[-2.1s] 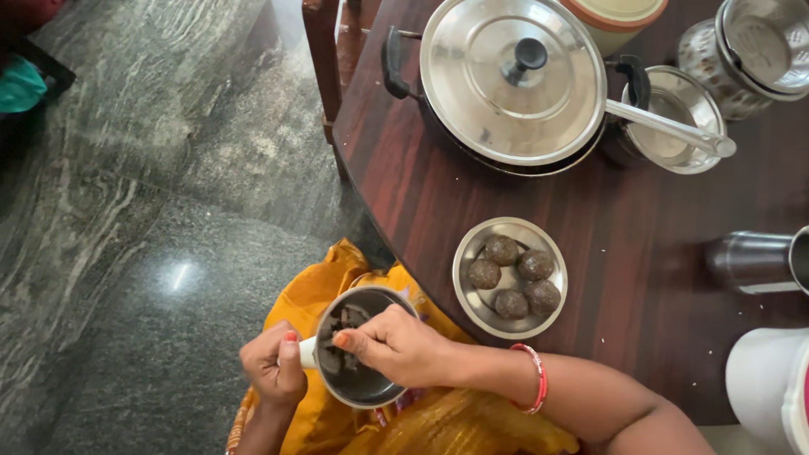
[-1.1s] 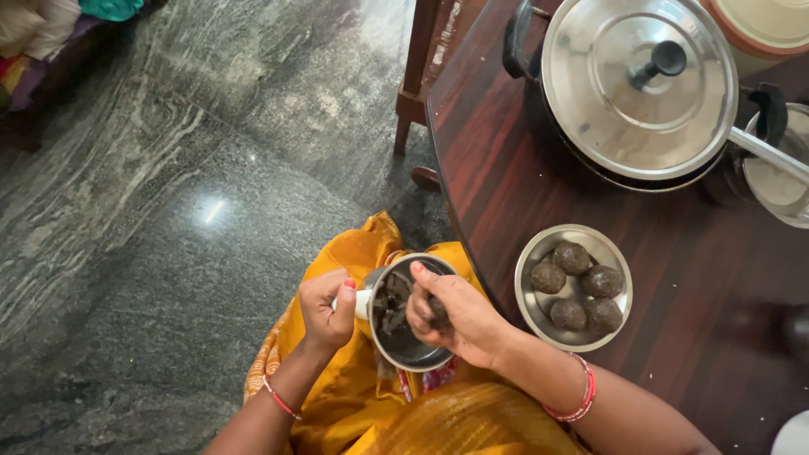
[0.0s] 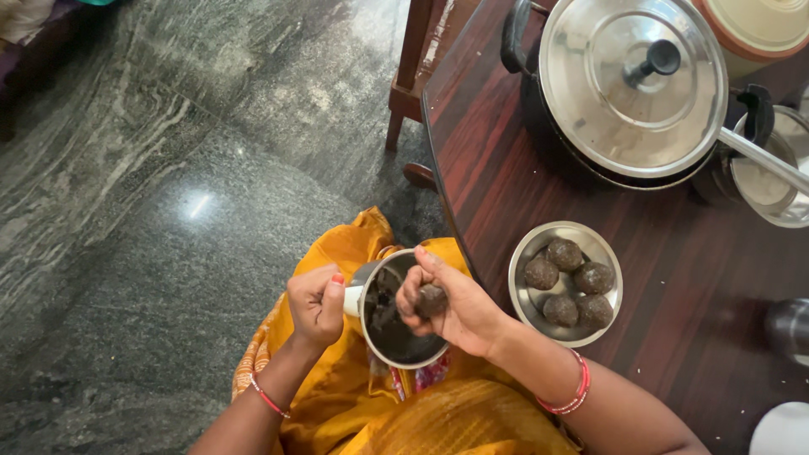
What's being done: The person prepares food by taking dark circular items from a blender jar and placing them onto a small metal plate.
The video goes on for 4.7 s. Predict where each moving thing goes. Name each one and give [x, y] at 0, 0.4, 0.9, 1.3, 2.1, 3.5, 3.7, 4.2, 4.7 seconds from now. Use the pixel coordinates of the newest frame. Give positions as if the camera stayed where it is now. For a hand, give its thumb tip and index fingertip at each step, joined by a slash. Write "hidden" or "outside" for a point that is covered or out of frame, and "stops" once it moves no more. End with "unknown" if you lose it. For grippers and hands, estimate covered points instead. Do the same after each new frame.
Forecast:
dark brown laddu ball: [430, 301] [425, 303] [427, 305] [430, 307] [436, 310] [394, 308] [413, 308] [434, 319] [419, 300]
right hand: [423, 255]/[422, 296] [425, 255]/[423, 302] [411, 274]/[412, 290] [435, 247]/[435, 303] [428, 254]/[437, 306] [410, 279]/[389, 298] [402, 290]/[390, 291] [419, 266]/[432, 315] [402, 274]/[398, 290]

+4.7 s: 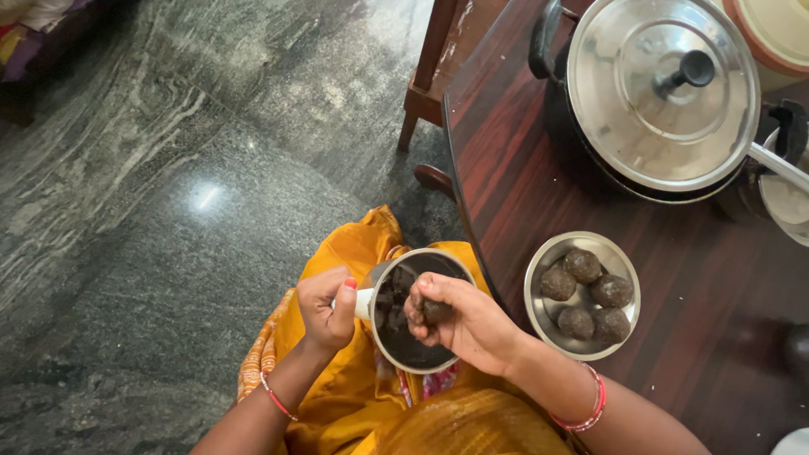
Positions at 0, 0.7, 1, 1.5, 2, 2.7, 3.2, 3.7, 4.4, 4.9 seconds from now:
steel blender jar with white handle: [418, 310] [418, 311] [424, 326] stops
dark brown laddu ball: [435, 308] [413, 311] [444, 322] [419, 309] [455, 323] [436, 303] [452, 312] [429, 308] [434, 313] [456, 312]
right hand: [419, 280]/[413, 297] [430, 285]/[411, 297] [443, 279]/[432, 311] [439, 287]/[415, 294] [457, 261]/[446, 317] [430, 280]/[419, 294] [445, 263]/[446, 304] [435, 278]/[420, 281] [438, 281]/[419, 295] [449, 262]/[454, 312]

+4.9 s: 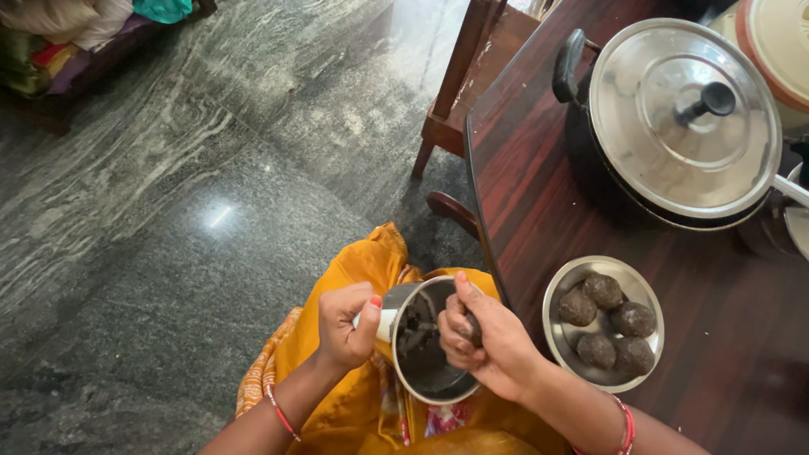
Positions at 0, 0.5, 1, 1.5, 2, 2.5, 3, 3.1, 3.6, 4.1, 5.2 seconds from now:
steel blender jar with white handle: [437, 340] [436, 328] [435, 332] [438, 333] [440, 332] [438, 333] [440, 334] [439, 334] [440, 337] [443, 338] [433, 322]
dark brown laddu ball: [470, 327] [453, 314] [464, 334] [453, 329] [432, 327] [472, 336] [454, 323] [459, 314] [465, 323] [462, 320] [606, 319]
left hand: [377, 300]/[370, 318] [370, 293]/[364, 312] [372, 295]/[363, 315] [373, 296]/[366, 316] [374, 295]/[367, 315] [372, 296]/[364, 315] [376, 298]/[369, 318] [376, 297]/[367, 318] [378, 301]/[373, 319] [378, 301]/[370, 319] [359, 289]/[353, 314]
right hand: [465, 277]/[468, 327] [454, 283]/[435, 303] [475, 273]/[453, 328] [454, 298]/[446, 320] [447, 301]/[423, 308] [466, 283]/[469, 340] [451, 294]/[434, 309] [456, 290]/[445, 310] [459, 280]/[456, 321] [457, 283]/[450, 314] [655, 340]/[649, 306]

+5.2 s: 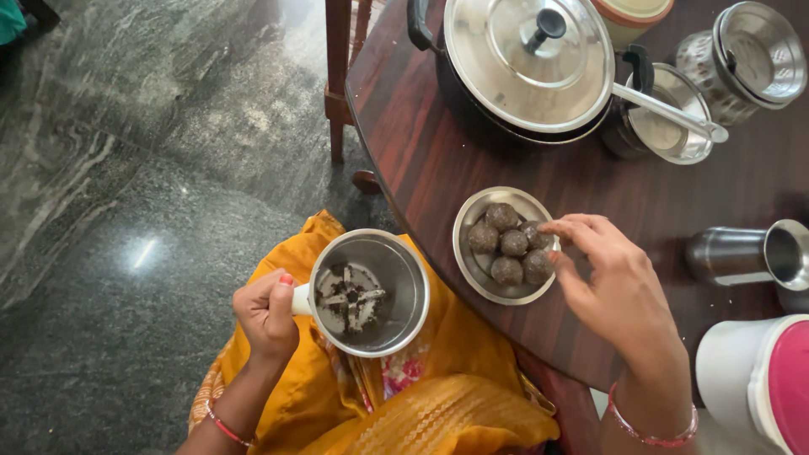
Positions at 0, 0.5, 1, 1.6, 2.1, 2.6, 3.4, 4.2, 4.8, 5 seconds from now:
steel blender jar with white handle: [368, 293] [367, 292] [370, 292] [379, 309] [378, 300] [375, 295] [377, 304] [376, 305] [377, 308] [379, 316]
left hand: [285, 278]/[286, 305] [283, 279]/[285, 304] [284, 276]/[284, 301] [295, 281]/[292, 302] [307, 279]/[302, 301] [300, 277]/[296, 299] [305, 279]/[299, 301] [307, 280]/[302, 302] [307, 283]/[299, 305] [309, 289]/[301, 310]
right hand: [554, 254]/[543, 227] [519, 292]/[523, 264] [548, 273]/[552, 248] [473, 300]/[470, 284] [368, 294]/[366, 292] [371, 315]/[359, 293] [404, 285]/[394, 307] [398, 309]/[399, 299] [406, 307]/[401, 299] [414, 325]/[413, 320]

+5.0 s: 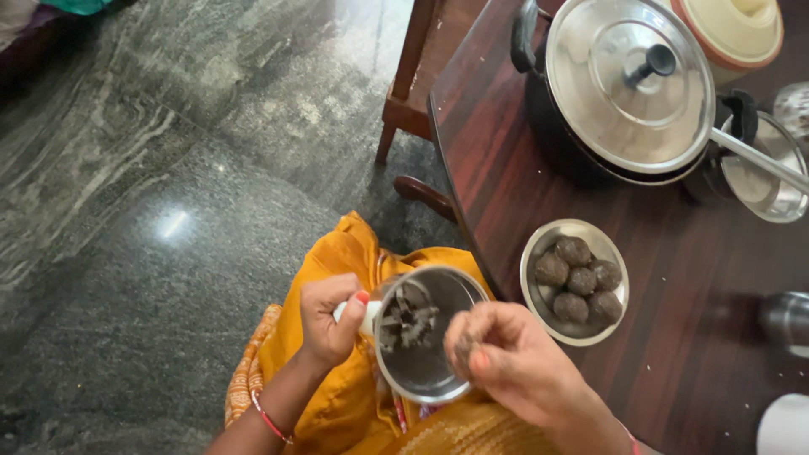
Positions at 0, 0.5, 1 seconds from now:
steel blender jar with white handle: [430, 334] [441, 392] [423, 377]
left hand: [364, 295]/[351, 315] [382, 347]/[363, 355] [358, 321]/[339, 336]
right hand: [485, 359]/[479, 351] [455, 404]/[468, 384] [444, 431]/[442, 417]

